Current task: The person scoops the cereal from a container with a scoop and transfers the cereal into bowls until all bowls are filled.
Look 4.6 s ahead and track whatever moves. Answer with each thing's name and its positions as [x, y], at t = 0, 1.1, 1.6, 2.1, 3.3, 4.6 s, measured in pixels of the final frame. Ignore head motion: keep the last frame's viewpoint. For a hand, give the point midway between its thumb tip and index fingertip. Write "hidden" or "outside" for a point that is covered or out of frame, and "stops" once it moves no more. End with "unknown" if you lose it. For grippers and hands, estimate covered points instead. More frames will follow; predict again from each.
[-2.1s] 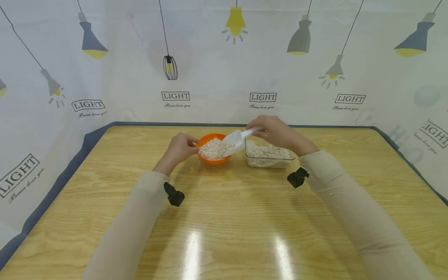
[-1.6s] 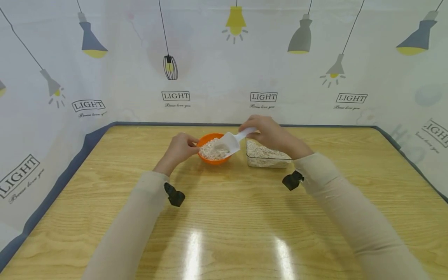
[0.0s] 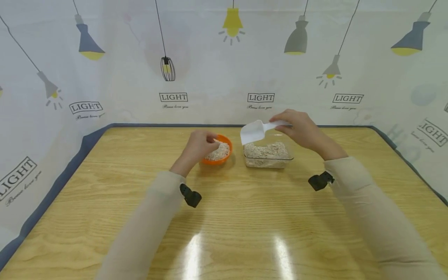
white plastic scoop: [257, 131] [277, 144] [272, 142] [265, 140] [263, 146] [264, 144]
left hand: [220, 141] [241, 149] stops
right hand: [271, 126] [286, 137] [283, 135] [275, 132] [275, 142] [279, 142]

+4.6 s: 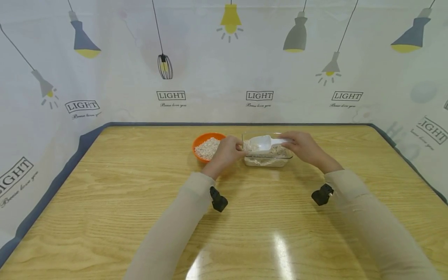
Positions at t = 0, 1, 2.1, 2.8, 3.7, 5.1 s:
white plastic scoop: [263, 143] [265, 130] [231, 132] [222, 133] [223, 131] [238, 127]
left hand: [242, 149] [231, 140] [195, 141] [197, 144] [197, 143] [198, 138]
right hand: [277, 141] [281, 131] [247, 131] [236, 130] [236, 127] [250, 124]

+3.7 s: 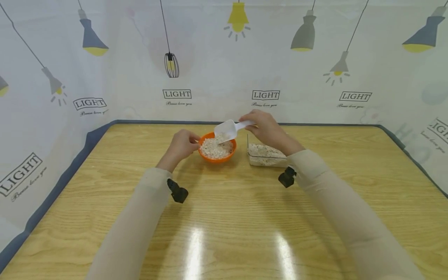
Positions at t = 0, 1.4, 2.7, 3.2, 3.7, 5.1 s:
white plastic scoop: [229, 130] [244, 126] [280, 141] [278, 147] [273, 148] [262, 141]
left hand: [202, 142] [204, 137] [242, 146] stops
right hand: [242, 126] [257, 123] [291, 135] [289, 140] [283, 144] [273, 135]

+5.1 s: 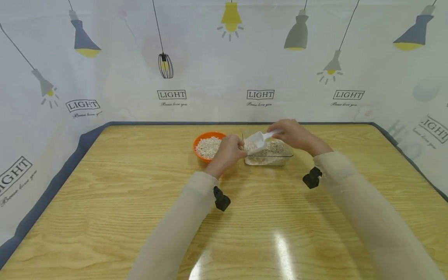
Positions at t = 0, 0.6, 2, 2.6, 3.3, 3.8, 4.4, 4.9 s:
white plastic scoop: [257, 140] [260, 140] [264, 127] [238, 128] [229, 129] [228, 130] [229, 131] [233, 129]
left hand: [239, 149] [239, 149] [220, 137] [199, 135] [197, 142] stops
right hand: [268, 135] [273, 136] [278, 125] [253, 125] [242, 125] [241, 126] [242, 125] [245, 124]

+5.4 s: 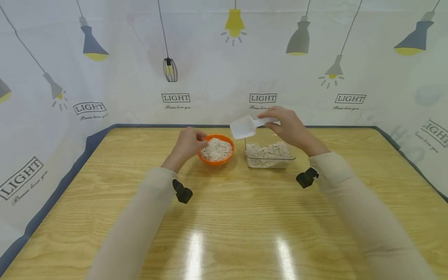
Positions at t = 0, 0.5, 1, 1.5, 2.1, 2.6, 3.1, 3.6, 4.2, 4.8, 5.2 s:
white plastic scoop: [247, 127] [268, 129] [283, 137] [286, 140] [289, 139] [289, 144] [285, 148] [274, 150] [266, 149] [265, 149] [272, 146]
left hand: [210, 140] [233, 138] [248, 147] stops
right hand: [260, 123] [280, 124] [290, 128] [290, 130] [292, 129] [291, 135] [289, 141] [284, 147] [277, 147] [278, 144] [285, 142]

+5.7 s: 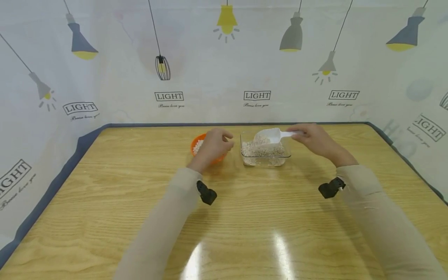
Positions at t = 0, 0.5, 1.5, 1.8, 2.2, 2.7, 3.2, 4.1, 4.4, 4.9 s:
white plastic scoop: [272, 136] [264, 128] [223, 130] [215, 135] [212, 137] [216, 132] [221, 137] [239, 127] [252, 125] [269, 134]
left hand: [234, 139] [216, 131] [195, 142] [195, 144] [196, 144] [196, 145] [196, 145] [199, 139] [213, 137] [237, 142]
right hand: [286, 133] [279, 126] [237, 127] [228, 130] [225, 131] [229, 128] [234, 131] [253, 123] [265, 123] [280, 129]

